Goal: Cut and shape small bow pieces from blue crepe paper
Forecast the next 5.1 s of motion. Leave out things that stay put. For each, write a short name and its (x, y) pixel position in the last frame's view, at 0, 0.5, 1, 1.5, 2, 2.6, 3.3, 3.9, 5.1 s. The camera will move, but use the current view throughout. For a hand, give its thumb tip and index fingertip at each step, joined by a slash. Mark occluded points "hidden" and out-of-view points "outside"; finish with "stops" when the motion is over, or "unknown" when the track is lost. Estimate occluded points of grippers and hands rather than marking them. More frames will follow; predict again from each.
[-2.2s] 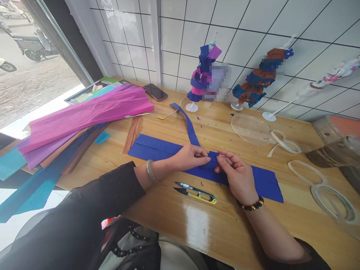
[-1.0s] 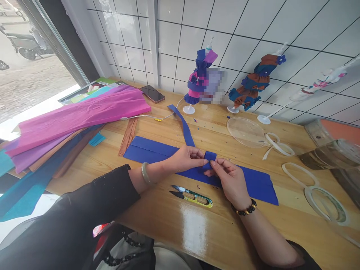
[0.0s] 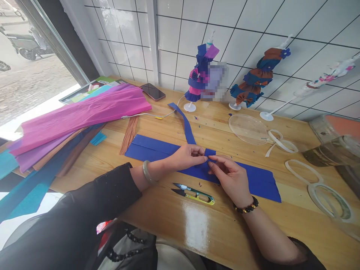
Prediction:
left hand: (210, 159)/(203, 162) (210, 161)/(207, 160) (208, 160)/(210, 156) (208, 159)/(211, 159) (208, 159)/(210, 160) (208, 160)/(209, 159) (210, 165)/(211, 158) (210, 166)/(212, 161) (212, 160)/(210, 160)

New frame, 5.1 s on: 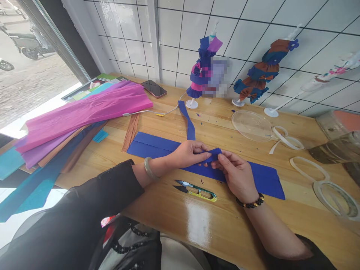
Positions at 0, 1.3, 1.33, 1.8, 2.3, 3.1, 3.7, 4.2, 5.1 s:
narrow blue crepe paper strip: (191, 137) (189, 137) (190, 138) (191, 138) (191, 137) (191, 138) (192, 138) (192, 138) (211, 155)
left hand: (214, 157)/(212, 157) (213, 159)/(213, 157) (213, 158)/(213, 157) (213, 157)/(215, 157) (213, 153)/(212, 160) (214, 158)/(213, 157) (215, 159)/(214, 158) (213, 156)/(213, 158) (214, 167)/(214, 158)
right hand: (218, 157)/(216, 153) (221, 162)/(215, 159) (221, 163)/(215, 159) (222, 163)/(216, 159) (223, 162)/(216, 159) (220, 162)/(213, 158) (215, 162)/(212, 157) (214, 160)/(213, 157) (217, 157)/(216, 155)

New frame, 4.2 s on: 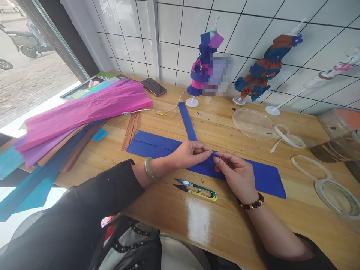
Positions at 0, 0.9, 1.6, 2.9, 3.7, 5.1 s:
narrow blue crepe paper strip: (192, 137) (211, 154) (212, 153) (214, 157) (215, 157) (213, 149)
left hand: (214, 155)/(214, 157) (215, 167)/(214, 157) (217, 163)/(212, 163) (217, 164)/(216, 165) (219, 166)/(220, 167) (213, 151)/(209, 139)
right hand: (214, 159)/(213, 156) (218, 156)/(217, 154) (217, 156)/(217, 156) (220, 156)/(217, 158) (222, 154)/(219, 156) (217, 154)/(224, 141)

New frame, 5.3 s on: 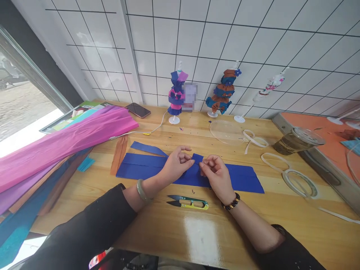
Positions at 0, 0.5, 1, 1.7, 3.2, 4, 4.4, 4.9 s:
left hand: (196, 163)/(190, 152) (194, 162)/(199, 162) (197, 166)/(200, 161) (196, 166)/(199, 161) (195, 165)/(200, 163) (200, 168)/(197, 167) (203, 171)/(202, 169) (199, 165)/(203, 167)
right hand: (201, 164)/(205, 161) (197, 167)/(197, 162) (200, 166)/(198, 161) (200, 166)/(197, 162) (200, 165)/(197, 162) (202, 165)/(202, 164) (202, 167)/(200, 164) (201, 172)/(196, 168)

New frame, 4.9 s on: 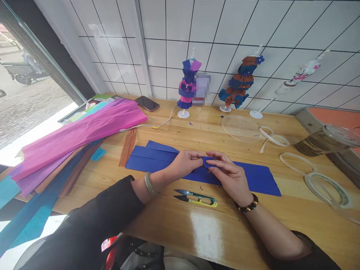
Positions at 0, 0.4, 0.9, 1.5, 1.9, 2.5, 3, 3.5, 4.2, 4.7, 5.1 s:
narrow blue crepe paper strip: (206, 160) (207, 160) (207, 159) (205, 156) (206, 160) (210, 160) (211, 161) (215, 164) stops
left hand: (210, 161)/(213, 163) (210, 158)/(211, 168) (206, 154)/(197, 166) (212, 163)/(217, 159) (210, 167)/(213, 150) (218, 170)/(215, 162) (215, 163)/(215, 167) (215, 163)/(214, 172) (220, 169)/(219, 172) (222, 171)/(217, 174) (223, 173)/(215, 176)
right hand: (211, 168)/(205, 164) (211, 168)/(207, 162) (212, 167)/(206, 160) (210, 168)/(206, 157) (212, 164)/(208, 161) (217, 158)/(215, 159) (216, 160)/(212, 156) (223, 156)/(211, 159) (220, 156)/(218, 158) (218, 157)/(216, 161) (218, 157)/(216, 161)

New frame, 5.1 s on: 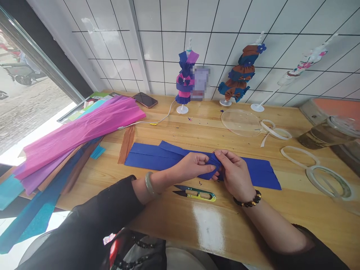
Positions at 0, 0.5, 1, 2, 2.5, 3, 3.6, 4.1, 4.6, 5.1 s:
left hand: (221, 169)/(214, 172) (221, 170)/(217, 172) (216, 168)/(211, 170) (211, 159)/(206, 157) (209, 158)/(204, 155) (210, 158)/(205, 156) (208, 154)/(207, 156) (209, 160)/(208, 161) (212, 161)/(212, 159) (211, 157)/(212, 161)
right hand: (217, 152)/(214, 156) (214, 154)/(212, 153) (212, 154)/(209, 150) (219, 150)/(211, 149) (213, 156)/(216, 146) (211, 158)/(207, 155) (211, 156)/(209, 157) (211, 158)/(208, 154) (214, 158)/(212, 156) (212, 163)/(207, 158)

